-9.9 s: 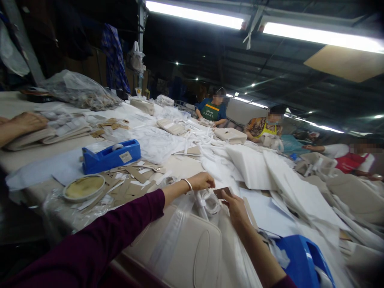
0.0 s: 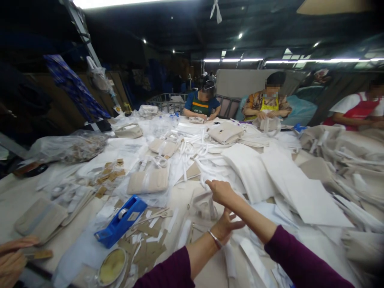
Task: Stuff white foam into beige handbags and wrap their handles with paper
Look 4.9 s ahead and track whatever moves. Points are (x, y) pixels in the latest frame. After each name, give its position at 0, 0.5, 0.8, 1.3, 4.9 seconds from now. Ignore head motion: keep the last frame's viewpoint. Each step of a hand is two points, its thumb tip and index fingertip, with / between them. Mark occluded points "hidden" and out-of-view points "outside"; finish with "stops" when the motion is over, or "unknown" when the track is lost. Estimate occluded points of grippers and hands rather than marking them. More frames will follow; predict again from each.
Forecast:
beige handbag with long strap: (205, 244) (201, 245) (200, 257) (203, 261) (205, 266)
left hand: (250, 227)/(242, 204) (247, 219)/(249, 217) (219, 189)/(225, 190) (226, 212)/(229, 210) (183, 253)/(176, 237)
right hand: (216, 191)/(208, 185) (210, 196)/(210, 184) (224, 197)/(221, 190) (223, 214)/(221, 207) (232, 240)/(230, 218)

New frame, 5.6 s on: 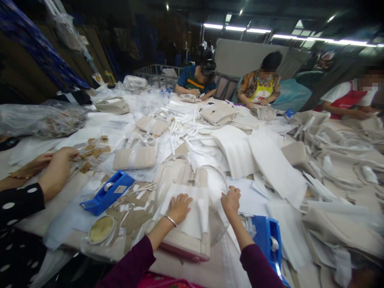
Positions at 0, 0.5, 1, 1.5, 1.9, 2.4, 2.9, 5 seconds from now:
beige handbag with long strap: (183, 224) (184, 224) (195, 251) (182, 240) (180, 251) (188, 259) (184, 268) (190, 199)
left hand: (188, 208)/(193, 199) (215, 213)/(215, 201) (215, 207)/(216, 205) (184, 213)/(189, 209) (186, 218)/(190, 204) (201, 224)/(202, 215) (203, 230)/(204, 218) (207, 181)/(207, 186)
right hand: (224, 194)/(228, 188) (233, 189)/(232, 184) (231, 203)/(222, 204) (189, 252)/(193, 265) (202, 260)/(195, 264) (208, 224)/(204, 229) (211, 219)/(206, 215) (198, 201)/(197, 196)

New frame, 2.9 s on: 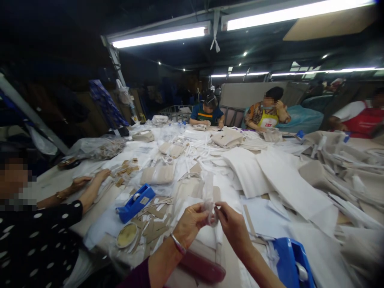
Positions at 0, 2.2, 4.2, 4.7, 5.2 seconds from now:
beige handbag with long strap: (198, 244) (202, 200) (197, 209) (206, 188) hidden
left hand: (211, 212)/(212, 207) (215, 184)/(216, 191) (206, 191)/(204, 201) unknown
right hand: (218, 211)/(215, 209) (209, 204)/(209, 200) (206, 214)/(205, 212) (207, 177)/(208, 173) unknown

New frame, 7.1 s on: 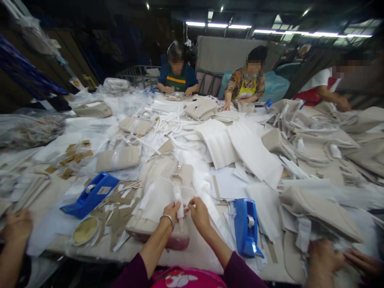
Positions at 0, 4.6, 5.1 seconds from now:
white wrapping paper strip: (179, 206) (175, 212) (174, 212)
right hand: (194, 205)/(193, 204) (174, 203)/(171, 205) (175, 207)/(176, 212)

